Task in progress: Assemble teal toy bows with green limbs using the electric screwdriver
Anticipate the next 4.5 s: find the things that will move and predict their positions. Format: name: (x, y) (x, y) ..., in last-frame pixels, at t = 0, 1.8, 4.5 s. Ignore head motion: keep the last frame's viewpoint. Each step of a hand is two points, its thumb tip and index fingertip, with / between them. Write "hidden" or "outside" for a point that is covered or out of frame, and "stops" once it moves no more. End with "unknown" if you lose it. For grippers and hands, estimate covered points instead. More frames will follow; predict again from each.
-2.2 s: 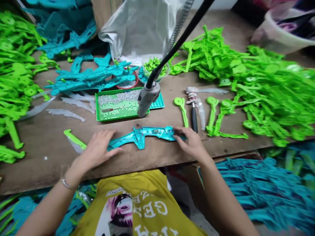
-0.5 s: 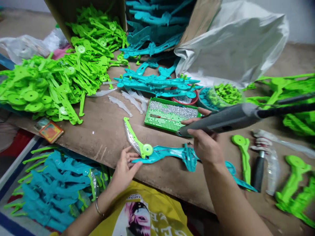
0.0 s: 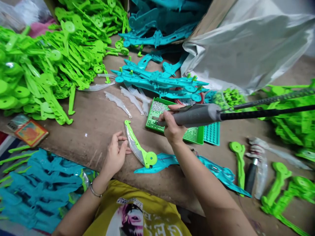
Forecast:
teal toy bow body with one green limb: (193, 161) (177, 160) (192, 162)
grey electric screwdriver: (193, 116) hidden (172, 111)
left hand: (126, 140)/(122, 133) (139, 151)/(122, 135) (152, 170)/(156, 157)

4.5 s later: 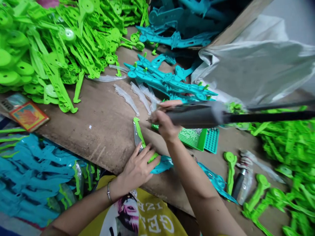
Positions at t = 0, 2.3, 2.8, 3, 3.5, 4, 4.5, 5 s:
teal toy bow body with one green limb: (197, 167) (186, 170) (192, 165) (194, 168) (199, 175) stops
grey electric screwdriver: (194, 116) hidden (280, 167) (286, 167) stops
green plastic bow limb: (231, 170) (231, 170) (231, 170) (231, 170) (237, 169) (238, 165) (238, 178) (214, 184)
thin red wire: hidden hidden hidden hidden outside outside outside (287, 204)
left hand: (154, 170)/(160, 158) (155, 169)/(154, 153) (150, 160)/(154, 148) unknown

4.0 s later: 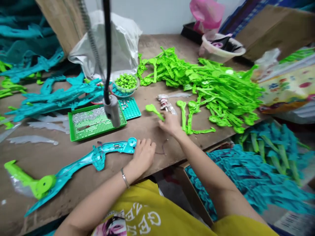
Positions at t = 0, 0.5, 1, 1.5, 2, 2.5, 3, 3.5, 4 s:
green plastic bow limb: (157, 113) (155, 123) (148, 140) (141, 137) (142, 139) (139, 138) (136, 144) (138, 141) (142, 142)
thin red wire: (162, 148) (157, 146) (90, 143) (104, 163) (109, 160) (108, 156) (106, 148) (120, 137) (133, 131)
left hand: (150, 150)/(152, 149) (159, 149)/(158, 150) (92, 158)/(75, 144) (99, 154)/(102, 150) (100, 153)/(104, 149) (104, 152)/(106, 148) (125, 144)/(133, 139) (132, 151)/(139, 148) (141, 151)/(139, 144)
right hand: (161, 121)/(159, 113) (163, 126)/(159, 130) (157, 135)/(150, 138) (148, 131)/(143, 134) (148, 132)/(141, 136) (142, 148)/(136, 144) (135, 140)/(132, 139) (142, 139)/(141, 134) (142, 140)/(140, 128)

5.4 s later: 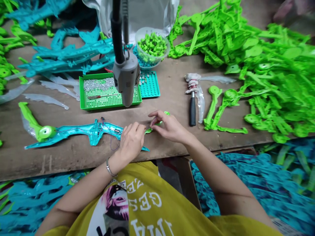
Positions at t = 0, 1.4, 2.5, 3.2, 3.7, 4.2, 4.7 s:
green plastic bow limb: (152, 128) (149, 129) (153, 126) (154, 126) (154, 126) (154, 125) (157, 124)
thin red wire: (148, 124) (147, 126) (157, 129) (157, 125) (158, 124) (157, 123) (159, 121)
left hand: (144, 130)/(144, 131) (144, 138)/(149, 132) (142, 142)/(150, 135) (143, 143)/(148, 139) (144, 142)/(148, 138) (146, 142)/(151, 137) (150, 136)/(155, 127)
right hand: (153, 127)/(149, 118) (153, 129)/(146, 121) (159, 128)/(157, 129) (160, 126)/(161, 127) (163, 122)/(162, 122) stops

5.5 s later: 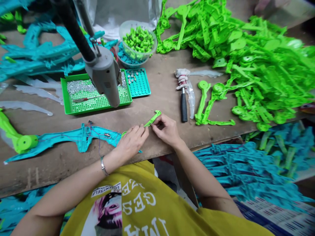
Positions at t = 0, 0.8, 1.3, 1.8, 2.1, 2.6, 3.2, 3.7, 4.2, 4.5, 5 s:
green plastic bow limb: (149, 123) (148, 123) (149, 123) (148, 123) (149, 122) (149, 123) (150, 121) (142, 132) (143, 131) (141, 131) (140, 133)
left hand: (140, 136)/(146, 129) (141, 137)/(145, 130) (140, 136)/(145, 129) (140, 136)/(145, 128) (140, 136)/(145, 129) (141, 136)/(144, 131) (139, 135)/(148, 125) (135, 142)/(129, 137) (137, 134)/(138, 135) (135, 137)/(137, 137) (134, 140)/(132, 134)
right hand: (153, 124)/(156, 127) (153, 125)/(154, 125) (155, 121)/(154, 123) (155, 121)/(155, 121) (155, 121)/(153, 121) (154, 122)/(153, 122) (158, 127)/(156, 122) (144, 135)/(142, 130) (144, 132)/(142, 124) (144, 132)/(139, 123) (140, 131)/(138, 127)

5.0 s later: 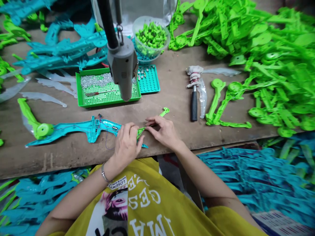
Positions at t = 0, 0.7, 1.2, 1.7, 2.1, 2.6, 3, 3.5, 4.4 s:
left hand: (141, 135)/(139, 129) (136, 141)/(133, 139) (132, 135)/(133, 138) (139, 134)/(136, 134) (136, 130)/(135, 132) (137, 130)/(135, 133) (131, 138)/(131, 141) (126, 134)/(128, 135) (120, 128)/(120, 132)
right hand: (147, 126)/(146, 122) (146, 127)/(144, 125) (145, 128)/(145, 130) (146, 127)/(146, 130) (147, 127)/(146, 130) (143, 129)/(143, 131) (142, 129)/(143, 131) (142, 135)/(136, 137) (134, 136)/(130, 134)

